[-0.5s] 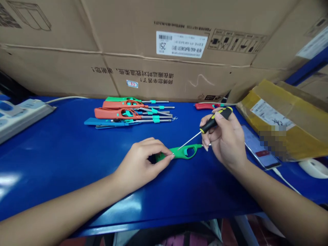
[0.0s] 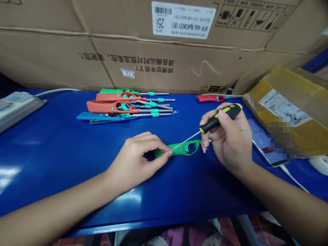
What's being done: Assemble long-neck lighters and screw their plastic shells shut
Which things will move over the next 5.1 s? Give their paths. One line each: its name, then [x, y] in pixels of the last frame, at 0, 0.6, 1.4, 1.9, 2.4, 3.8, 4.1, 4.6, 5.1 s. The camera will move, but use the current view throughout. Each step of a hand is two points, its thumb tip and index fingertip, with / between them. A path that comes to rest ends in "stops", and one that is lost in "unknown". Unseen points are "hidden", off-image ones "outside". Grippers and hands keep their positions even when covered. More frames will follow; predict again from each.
black and yellow screwdriver: [207, 127] [205, 128] [204, 130] [204, 130] [204, 130] [183, 135] [183, 138] [184, 141] [178, 136]
green long-neck lighter: [181, 149] [181, 149] [180, 149] [180, 150] [180, 150] [178, 154] stops
left hand: [171, 154]/[171, 155] [171, 154]/[172, 155] [170, 156]/[171, 157] [170, 154]/[172, 156] [171, 156]/[171, 157] [170, 164]/[171, 154] stops
right hand: [217, 111]/[221, 111] [215, 114]/[220, 113] [213, 117]/[217, 115] [214, 116]/[217, 116] [213, 117]/[217, 116] [176, 132]/[183, 122] [175, 138]/[182, 127] [175, 141]/[182, 130] [166, 142]/[172, 105]

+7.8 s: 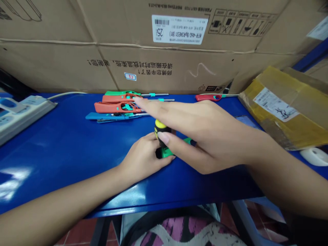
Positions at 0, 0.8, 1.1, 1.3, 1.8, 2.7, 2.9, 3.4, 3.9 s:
black and yellow screwdriver: [162, 133] [163, 132] [161, 136] [162, 139] [166, 139] [174, 129] [172, 136] [162, 140] [161, 142]
green long-neck lighter: [175, 148] [174, 149] [173, 150] [178, 146] [178, 146] [181, 145] [180, 145] [171, 152] [168, 154]
right hand: [158, 138]/[134, 117] [158, 135]/[142, 122] [159, 138]/[135, 130] [158, 145]/[133, 127] [156, 146]/[150, 133] [173, 130]/[164, 126] [167, 125]/[161, 135] [146, 149]/[145, 131] [151, 155]/[140, 131]

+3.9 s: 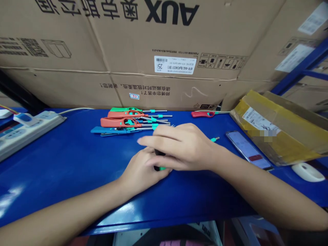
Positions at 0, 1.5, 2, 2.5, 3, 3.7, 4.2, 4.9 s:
black and yellow screwdriver: [158, 154] [168, 137] [171, 134] [168, 135] stops
green long-neck lighter: [165, 167] [177, 158] [174, 161] [165, 137] [170, 139] [174, 152] stops
left hand: [168, 165]/[170, 156] [168, 167]/[167, 160] [170, 172]/[169, 158] [157, 144]/[153, 139] [161, 142]/[152, 154] [168, 151]/[156, 166] [166, 157]/[156, 169] [166, 156]/[160, 163]
right hand: [150, 165]/[142, 145] [170, 137]/[161, 121] [177, 137]/[175, 133] [199, 137]/[195, 129] [201, 136]/[200, 134] [184, 156]/[179, 148] [187, 153]/[185, 154] [185, 153]/[183, 152]

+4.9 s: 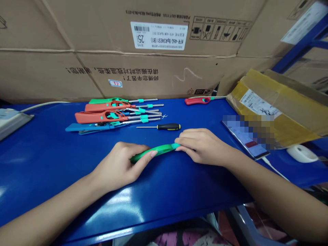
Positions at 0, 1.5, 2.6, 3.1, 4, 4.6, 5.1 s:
black and yellow screwdriver: [159, 127] [159, 127] [160, 127] [162, 128] [191, 124] [198, 118] [190, 116]
green long-neck lighter: [162, 149] [200, 105] stops
blue lighter shell cover half: [93, 127] [93, 127] [103, 127] [103, 130] [118, 152] [145, 178] [167, 168]
blue lighter shell base half: [97, 131] [97, 131] [106, 130] [106, 132] [126, 156] [154, 182] [171, 177]
metal lighter neck tube with wires: hidden hidden [146, 120] [145, 121] [156, 134] [169, 139] [187, 141]
turquoise plastic trigger: hidden hidden hidden hidden [131, 149] [159, 168] [181, 160]
left hand: [155, 154]/[150, 162] [195, 109]/[194, 102] [104, 132]/[105, 124] [106, 135]/[107, 130] [118, 161]/[124, 147] [141, 182]/[159, 171] [174, 179]/[173, 158]
right hand: [177, 148]/[175, 146] [172, 157]/[167, 155] [176, 131]/[172, 125] [178, 133]/[172, 127] [211, 124]/[203, 122] [200, 120]/[196, 119] [195, 133]/[187, 135]

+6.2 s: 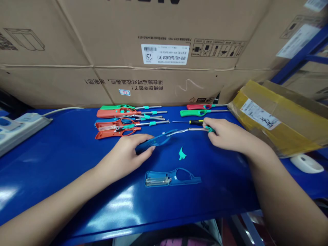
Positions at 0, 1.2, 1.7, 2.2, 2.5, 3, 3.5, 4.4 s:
blue lighter shell cover half: [155, 141] [162, 147] [162, 146] [162, 146] [162, 146] [162, 146] [162, 146] [158, 144]
blue lighter shell base half: [172, 179] [172, 179] [172, 179] [169, 171] [170, 173] [170, 166] stops
metal lighter neck tube with wires: [204, 129] [206, 127] [204, 153] [204, 149] stops
turquoise plastic trigger: [182, 154] [182, 154] [182, 154] [180, 156] [183, 146] [177, 144] stops
clear lighter gas tank: [158, 182] [158, 182] [158, 182] [158, 175] [158, 175] [155, 158] stops
left hand: [155, 148]/[157, 145] [161, 155]/[161, 144] [162, 188]/[159, 164] [159, 183]/[154, 170] [160, 177]/[158, 174] [157, 168]/[156, 160] [152, 172]/[152, 162] [147, 148]/[151, 144]
right hand: [212, 133]/[208, 132] [211, 130]/[208, 128] [210, 156]/[210, 152] [186, 152]/[182, 156] [189, 144]/[186, 147] [183, 146]/[180, 145] [190, 148]/[189, 148] [179, 148]/[179, 146]

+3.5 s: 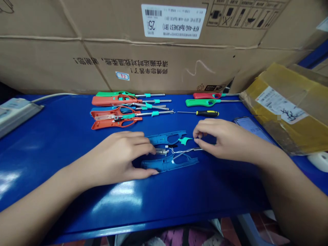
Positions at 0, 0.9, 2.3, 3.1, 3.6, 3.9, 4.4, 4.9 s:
metal lighter neck tube with wires: [200, 149] [200, 149] [200, 149] [200, 149] [200, 149] [200, 149] [210, 156] [201, 157]
turquoise plastic trigger: [184, 141] [185, 139] [169, 151] [170, 154] [199, 117] [193, 124] [187, 139] [185, 151]
left hand: [155, 169]/[155, 156] [149, 141]/[153, 136] [172, 157]/[173, 149] [174, 160]/[175, 151] [172, 143]/[174, 141] [175, 138]/[176, 140] [173, 156]/[182, 150] [171, 153]/[176, 150]
right hand: [198, 142]/[197, 142] [185, 142]/[185, 139] [175, 156]/[173, 157] [173, 157]/[172, 153] [195, 115]/[194, 114] [190, 125]/[191, 124] [184, 138]/[185, 137] [185, 155]/[183, 150]

